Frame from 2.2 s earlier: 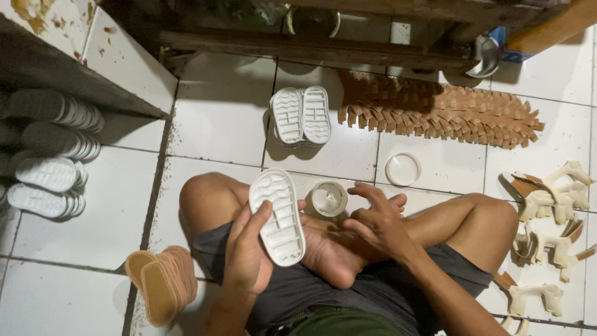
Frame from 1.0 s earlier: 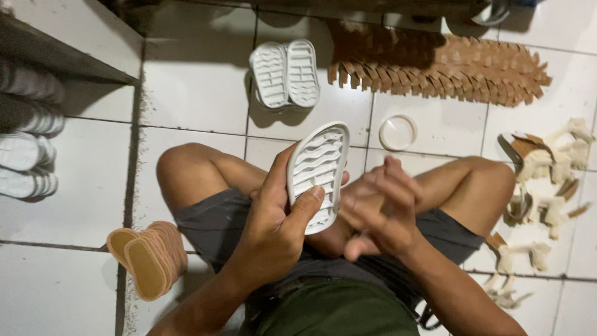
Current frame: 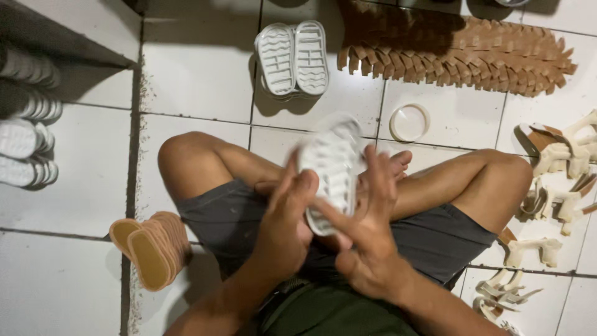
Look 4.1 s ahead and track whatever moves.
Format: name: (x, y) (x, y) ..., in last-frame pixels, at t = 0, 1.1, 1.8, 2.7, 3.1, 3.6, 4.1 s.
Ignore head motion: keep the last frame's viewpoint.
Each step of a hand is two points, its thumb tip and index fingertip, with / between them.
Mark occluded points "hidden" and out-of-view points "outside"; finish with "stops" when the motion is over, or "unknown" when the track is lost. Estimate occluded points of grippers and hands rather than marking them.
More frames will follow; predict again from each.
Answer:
white ribbed shoe sole: (330, 177) (310, 175) (320, 210) (293, 41) (290, 37) stops
white ribbed shoe sole: (11, 138) (11, 138) (11, 138) (11, 138) (11, 138) (11, 138) outside
left hand: (304, 165)/(321, 135) (289, 173)/(301, 138) (298, 195)/(321, 176) (246, 16)/(239, 9) (228, 38)/(211, 24) (13, 127)/outside outside
right hand: (342, 255)/(317, 200) (323, 246)/(331, 181) (319, 223)/(322, 163) (325, 19)/(335, 6) (328, 35)/(344, 17) (363, 135)/(380, 116) (361, 149)/(378, 124)

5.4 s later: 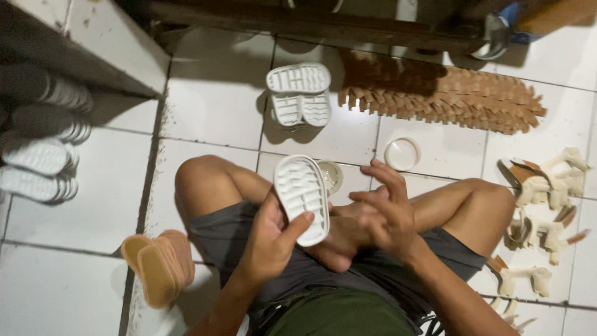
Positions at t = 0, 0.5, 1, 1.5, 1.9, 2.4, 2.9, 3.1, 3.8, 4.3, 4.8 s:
white ribbed shoe sole: (302, 200) (344, 215) (309, 177) (288, 201) (331, 227) (331, 197) (311, 177) (298, 177) (320, 199) (309, 196) (316, 197)
left hand: (310, 214)/(310, 183) (358, 231)/(359, 193) (306, 187)/(301, 161) (289, 206)/(287, 178) (339, 231)/(337, 200) (341, 208)/(330, 168) (334, 186)/(311, 153) (324, 188)/(298, 154) (300, 177)/(328, 165) (299, 182)/(315, 161) (299, 194)/(307, 161)
right hand: (356, 217)/(355, 197) (388, 248)/(373, 179) (341, 229)/(329, 195) (332, 201)/(338, 183) (381, 257)/(363, 199) (367, 269)/(358, 221) (355, 248)/(352, 194) (334, 262)/(322, 214) (314, 264)/(323, 201) (306, 259)/(308, 190) (321, 259)/(329, 198)

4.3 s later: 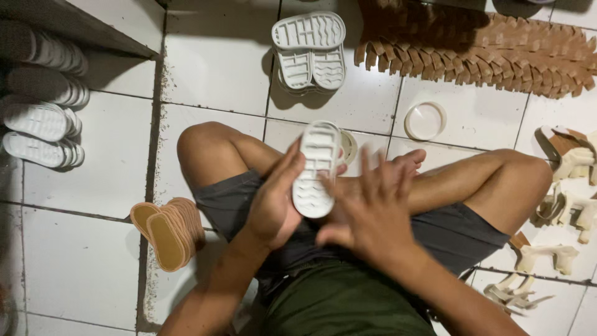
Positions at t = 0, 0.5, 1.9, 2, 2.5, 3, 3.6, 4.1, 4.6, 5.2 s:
white ribbed shoe sole: (316, 169) (323, 172) (313, 83) (314, 70) stops
white ribbed shoe sole: (37, 83) (37, 83) (37, 83) (37, 83) (37, 83) (37, 83) (40, 82) (46, 150) (299, 164) (348, 197)
left hand: (302, 157)/(322, 131) (300, 173)/(311, 133) (281, 63)/(269, 47) (284, 54)/(269, 40) (206, 70)/(186, 57) (113, 117)/(126, 140) (12, 59)/(9, 66) (73, 152)/(23, 140) (295, 177)/(298, 153) (357, 213)/(362, 180)
right hand: (309, 240)/(313, 166) (325, 241)/(336, 174) (357, 78)/(359, 61) (354, 63)/(358, 47) (357, 80)/(374, 58) (345, 126)/(369, 99) (370, 141)/(395, 116) (322, 177)/(324, 141) (351, 180)/(363, 170) (386, 255)/(379, 171)

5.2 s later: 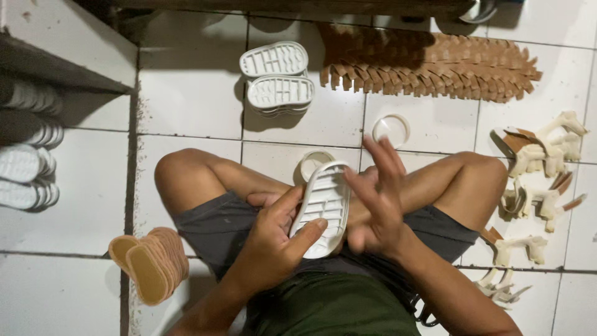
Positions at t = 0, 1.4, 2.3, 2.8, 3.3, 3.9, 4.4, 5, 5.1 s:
white ribbed shoe sole: (322, 209) (273, 193) (324, 196) (310, 167) (296, 168) (321, 188) (298, 172) (315, 206) (312, 207)
left hand: (323, 221)/(326, 190) (265, 197)/(270, 164) (326, 204)/(322, 160) (322, 187)/(314, 140) (309, 182)/(291, 142) (296, 169)/(316, 145) (274, 157)/(303, 140) (290, 211)/(309, 177) (288, 205)/(311, 175)
right hand: (350, 257)/(339, 180) (325, 194)/(337, 181) (345, 249)/(348, 190) (343, 268)/(336, 210) (353, 263)/(329, 211) (311, 235)/(325, 171) (293, 258)/(294, 198) (330, 238)/(318, 174) (319, 240)/(308, 181)

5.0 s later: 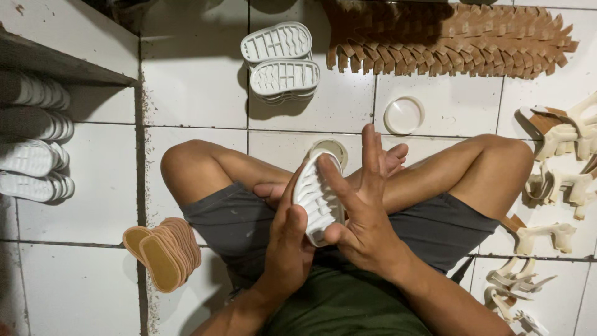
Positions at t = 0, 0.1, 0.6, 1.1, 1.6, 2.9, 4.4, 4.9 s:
white ribbed shoe sole: (318, 198) (316, 199) (283, 167) (277, 83) (262, 64) stops
white ribbed shoe sole: (22, 158) (22, 158) (22, 158) (22, 158) (22, 158) (198, 162) (230, 158) (283, 184)
left hand: (288, 207)/(310, 168) (286, 200)/(313, 166) (243, 155)/(276, 134) (226, 134)/(230, 112) (55, 128)/(56, 119) (173, 154)/(182, 132) (221, 153)/(211, 128) (266, 194)/(260, 158)
right hand: (330, 234)/(318, 165) (320, 236)/(308, 173) (298, 256)/(287, 200) (259, 115)/(310, 59) (257, 112)/(283, 71) (298, 165)/(301, 135) (307, 182)/(306, 149) (323, 175)/(331, 163)

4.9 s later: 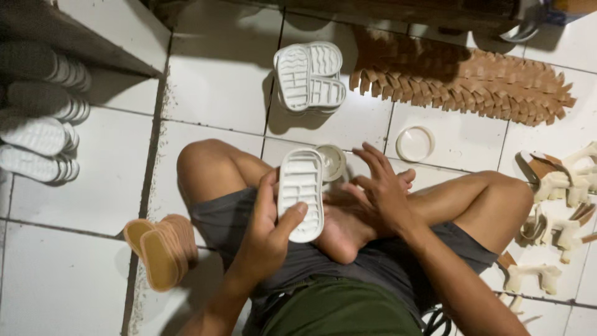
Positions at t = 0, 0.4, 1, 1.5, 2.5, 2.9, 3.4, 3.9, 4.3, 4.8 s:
white ribbed shoe sole: (301, 194) (334, 215) (348, 188) (316, 164) (335, 190) (324, 190) (320, 179) (340, 207) (340, 209) (344, 152)
left hand: (302, 203)/(297, 167) (344, 224)/(345, 196) (352, 199)/(345, 159) (339, 181)/(319, 150) (318, 176)/(336, 159) (309, 176)/(331, 161) (298, 161)/(327, 150) (327, 206)/(334, 174) (327, 201)/(338, 175) (330, 156)/(330, 129)
right hand: (344, 191)/(351, 180) (384, 279)/(362, 203) (376, 260)/(367, 201) (352, 264)/(340, 212) (329, 253)/(334, 187) (323, 249)/(327, 183) (318, 278)/(313, 220) (354, 242)/(364, 178) (339, 236)/(338, 180) (336, 196)/(385, 144)

